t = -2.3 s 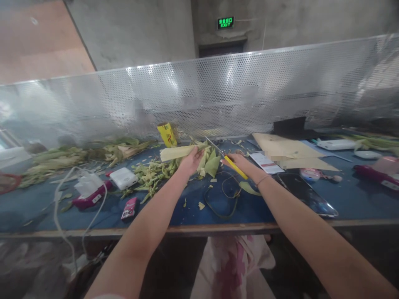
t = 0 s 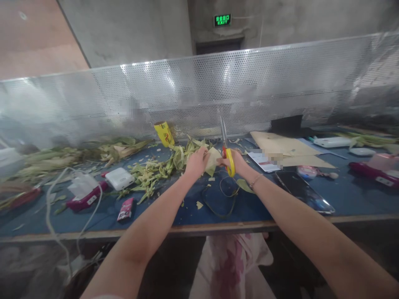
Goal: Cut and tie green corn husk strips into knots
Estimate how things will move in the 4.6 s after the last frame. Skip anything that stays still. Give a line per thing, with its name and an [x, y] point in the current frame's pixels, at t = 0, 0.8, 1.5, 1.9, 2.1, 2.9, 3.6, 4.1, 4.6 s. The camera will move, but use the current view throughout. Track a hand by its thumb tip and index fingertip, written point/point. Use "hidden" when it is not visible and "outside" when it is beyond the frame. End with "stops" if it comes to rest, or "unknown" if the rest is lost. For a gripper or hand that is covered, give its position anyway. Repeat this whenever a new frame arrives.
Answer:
scissors with red and yellow handles: [227, 153] [230, 159] [232, 160] [233, 161] stops
pale green corn husk: [211, 160] [195, 159] [200, 162] stops
left hand: [209, 155]/[209, 155] [188, 152]/[188, 154] [195, 157]/[198, 158] stops
right hand: [214, 156]/[223, 156] [227, 166]/[234, 161] [231, 168]/[236, 164] [232, 168]/[235, 166] [232, 170]/[237, 166] [233, 171]/[240, 166] [231, 172]/[234, 167] stops

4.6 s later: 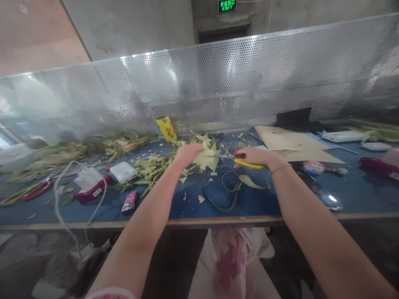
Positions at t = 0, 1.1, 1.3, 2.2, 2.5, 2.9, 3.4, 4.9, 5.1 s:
pale green corn husk: [203, 157] [197, 153] [198, 153] [203, 156] [204, 156] [201, 154] [199, 145] [201, 160] [199, 159]
left hand: [200, 151]/[201, 152] [191, 146]/[193, 149] [194, 146]/[196, 149] [199, 149]/[201, 152] [200, 148]/[202, 152] [196, 146]/[197, 150] [200, 141]/[198, 141] [198, 143]/[197, 142] [193, 143]/[192, 142]
right hand: [233, 167]/[238, 163] [235, 167]/[242, 163] [235, 167]/[242, 162] [232, 169]/[237, 166] [233, 168]/[237, 166] [236, 167]/[241, 163] [225, 151]/[227, 148] [238, 166]/[241, 167] [235, 161]/[239, 162]

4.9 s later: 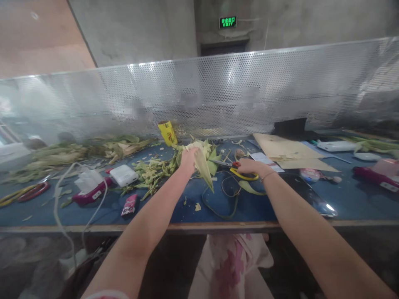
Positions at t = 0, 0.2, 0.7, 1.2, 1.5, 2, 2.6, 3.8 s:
scissors with red and yellow handles: [233, 168] [232, 163] [220, 163] [220, 162] [220, 161] [221, 161] [223, 159] [249, 165]
pale green corn husk: [202, 164] [199, 164] [202, 158] [208, 161] [208, 161] [208, 161] [210, 161] [216, 174]
left hand: [199, 148]/[198, 147] [194, 148]/[193, 147] [192, 143]/[190, 144] [201, 144]/[199, 146] [201, 144]/[199, 145] [201, 143]/[199, 146] [204, 144]/[203, 144] [215, 153]/[215, 155]
right hand: [238, 172]/[240, 173] [235, 167]/[239, 168] [215, 169]/[223, 167] [214, 165]/[220, 168] [214, 164]/[219, 168] [214, 165]/[224, 169] [214, 163]/[222, 169] [220, 156]/[220, 158]

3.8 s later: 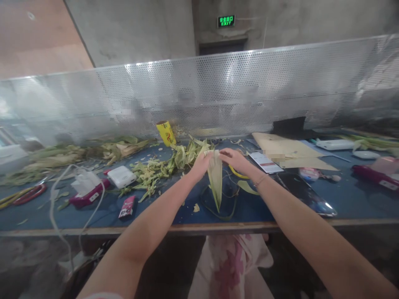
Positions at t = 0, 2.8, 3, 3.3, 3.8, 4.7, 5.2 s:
pale green corn husk: [215, 174] [220, 165] stops
right hand: [219, 156]/[220, 158] [212, 157]/[219, 162] [216, 155]/[222, 161] [217, 152]/[220, 157] [216, 155]/[219, 157] [223, 147]/[225, 148] [221, 148]/[224, 147]

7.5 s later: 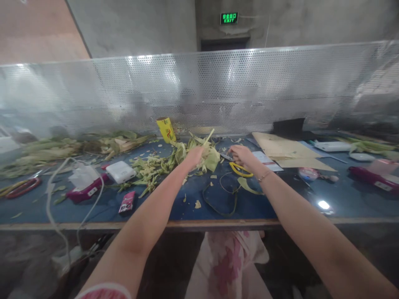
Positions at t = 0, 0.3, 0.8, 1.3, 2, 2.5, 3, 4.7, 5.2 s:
pale green corn husk: [208, 150] [208, 151] [210, 152] [198, 146] [209, 147] [215, 152] [216, 149] [217, 146] [216, 142]
left hand: [205, 149]/[204, 152] [207, 151]/[207, 152] [208, 156]/[207, 158] [193, 144]/[195, 148] [210, 152]/[210, 154] [218, 154]/[217, 156] [213, 149]/[210, 153] unknown
right hand: [227, 146]/[231, 153] [245, 132]/[245, 137] [241, 137]/[237, 137] [233, 152]/[232, 145] [226, 145]/[224, 150] [218, 154]/[218, 158] [216, 155]/[218, 162] [221, 153]/[217, 155] [218, 154]/[216, 152]

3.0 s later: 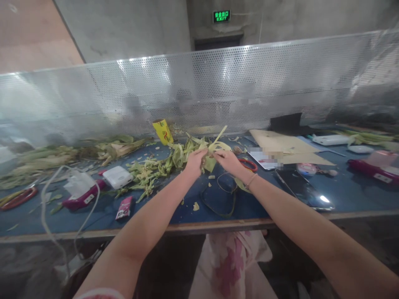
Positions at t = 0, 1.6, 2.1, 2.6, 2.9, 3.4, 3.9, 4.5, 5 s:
pale green corn husk: [213, 149] [214, 146] [213, 142] [214, 143] [214, 143] [215, 142] [218, 142] [220, 144] [220, 144]
right hand: [213, 155]/[216, 163] [218, 153]/[215, 155] [215, 154]/[213, 152] [217, 153]/[214, 154] [215, 155]/[212, 156] [215, 154]/[211, 156] [216, 152]/[215, 155] stops

